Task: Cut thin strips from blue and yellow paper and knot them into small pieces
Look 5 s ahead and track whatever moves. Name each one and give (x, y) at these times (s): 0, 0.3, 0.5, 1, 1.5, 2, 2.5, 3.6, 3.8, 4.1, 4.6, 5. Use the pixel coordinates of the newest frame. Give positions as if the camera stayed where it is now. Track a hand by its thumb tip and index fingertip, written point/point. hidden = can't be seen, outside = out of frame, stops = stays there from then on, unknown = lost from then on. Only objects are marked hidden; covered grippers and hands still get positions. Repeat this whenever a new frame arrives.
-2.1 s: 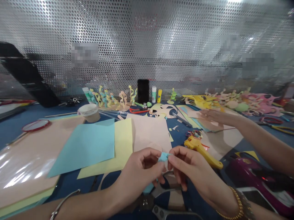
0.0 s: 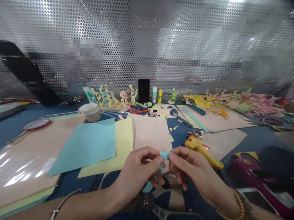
blue paper strip: (164, 156) (165, 158) (164, 158) (163, 157) (166, 157) (164, 161) (163, 166) (166, 159) (166, 160) (166, 159) stops
left hand: (165, 157)/(165, 164) (167, 160)/(165, 163) (168, 163)/(167, 156) (165, 163)/(163, 150) (166, 159)/(167, 152) (162, 162)/(164, 159) (157, 166)/(159, 169) (165, 159)/(165, 165) (166, 159)/(166, 166) (167, 161)/(167, 166) (165, 157)/(165, 167) (165, 161)/(166, 155)
right hand: (167, 154)/(169, 164) (166, 155)/(169, 164) (165, 156)/(168, 165) (168, 153)/(171, 166) (169, 153)/(170, 162) (169, 163)/(171, 164) (173, 172)/(172, 179) (167, 154)/(169, 163) (167, 156)/(168, 164) (167, 154)/(169, 164) (165, 160)/(166, 166) (165, 157)/(167, 167)

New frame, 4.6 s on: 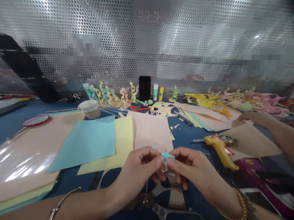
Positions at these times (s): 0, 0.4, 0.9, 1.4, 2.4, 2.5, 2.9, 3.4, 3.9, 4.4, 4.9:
left hand: (166, 156)/(165, 165) (166, 160)/(166, 153) (166, 161)/(166, 154) (166, 155)/(168, 156) (167, 158)/(167, 163) (167, 159)/(166, 164) (168, 161)/(168, 164) (166, 157)/(171, 161) (164, 155)/(171, 161) (168, 160)/(168, 164) (168, 161)/(171, 166)
right hand: (165, 159)/(166, 165) (166, 156)/(168, 166) (165, 159)/(168, 164) (166, 156)/(167, 163) (166, 155)/(169, 166) (166, 156)/(170, 166) (166, 155)/(170, 165) (166, 154)/(170, 164) (166, 153)/(170, 164) (166, 154)/(170, 165) (165, 155)/(169, 162)

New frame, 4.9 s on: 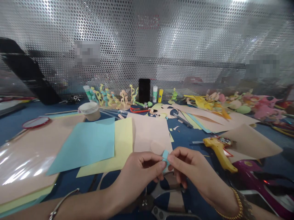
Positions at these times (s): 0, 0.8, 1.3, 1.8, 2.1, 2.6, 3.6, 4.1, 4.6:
left hand: (167, 163)/(170, 168) (163, 160)/(168, 168) (165, 161)/(165, 167) (163, 159)/(166, 167) (163, 159)/(165, 167) (164, 160)/(166, 167) (162, 159)/(166, 166) (162, 157)/(163, 164) (162, 155)/(163, 162)

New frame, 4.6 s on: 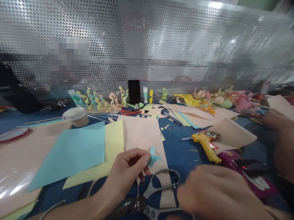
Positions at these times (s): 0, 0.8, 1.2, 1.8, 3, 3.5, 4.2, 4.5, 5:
left hand: (151, 156)/(152, 162) (158, 162)/(157, 167) (158, 163)/(157, 163) (157, 161)/(155, 167) (157, 162)/(156, 165) (157, 161)/(155, 165) (157, 162)/(156, 168) (156, 161)/(154, 167) (155, 160)/(153, 168)

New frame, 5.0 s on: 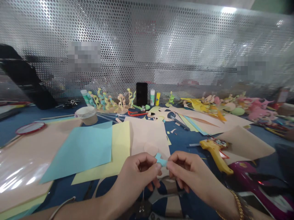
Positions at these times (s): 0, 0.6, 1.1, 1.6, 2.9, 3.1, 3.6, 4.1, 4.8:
left hand: (162, 164)/(160, 173) (164, 165)/(160, 174) (164, 168)/(162, 177) (165, 166)/(166, 175) (160, 158)/(164, 171) (164, 163)/(165, 172) (163, 164)/(164, 171) (164, 163)/(163, 166) (160, 160)/(159, 163)
right hand: (164, 163)/(169, 173) (168, 156)/(170, 169) (162, 167)/(164, 171) (163, 166)/(166, 171) (164, 162)/(167, 169) (164, 161)/(167, 168) (162, 165)/(165, 170) (162, 166)/(166, 171) (181, 150)/(177, 153)

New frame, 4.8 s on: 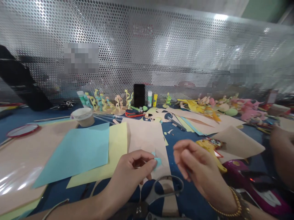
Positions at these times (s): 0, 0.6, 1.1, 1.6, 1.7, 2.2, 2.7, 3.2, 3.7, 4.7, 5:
blue paper strip: (157, 161) (159, 161) (160, 163) (161, 162) (160, 162) (160, 163) (163, 166) (164, 160) (164, 161) (163, 163) (162, 162)
left hand: (157, 160)/(156, 163) (159, 158)/(156, 164) (158, 157)/(156, 169) (159, 160)/(159, 167) (159, 162)/(160, 167) (158, 159)/(158, 168) (158, 163)/(158, 173) (162, 166)/(160, 173) (161, 166)/(161, 173) (162, 168)/(161, 172) (162, 168)/(162, 168)
right hand: (177, 149)/(174, 153) (161, 170)/(164, 175) (161, 166)/(163, 175) (163, 164)/(164, 173) (163, 163)/(165, 174) (163, 161)/(163, 169) (164, 166)/(163, 167) (160, 163)/(167, 167) (161, 160)/(169, 172) (162, 165)/(165, 173) (162, 166)/(165, 172)

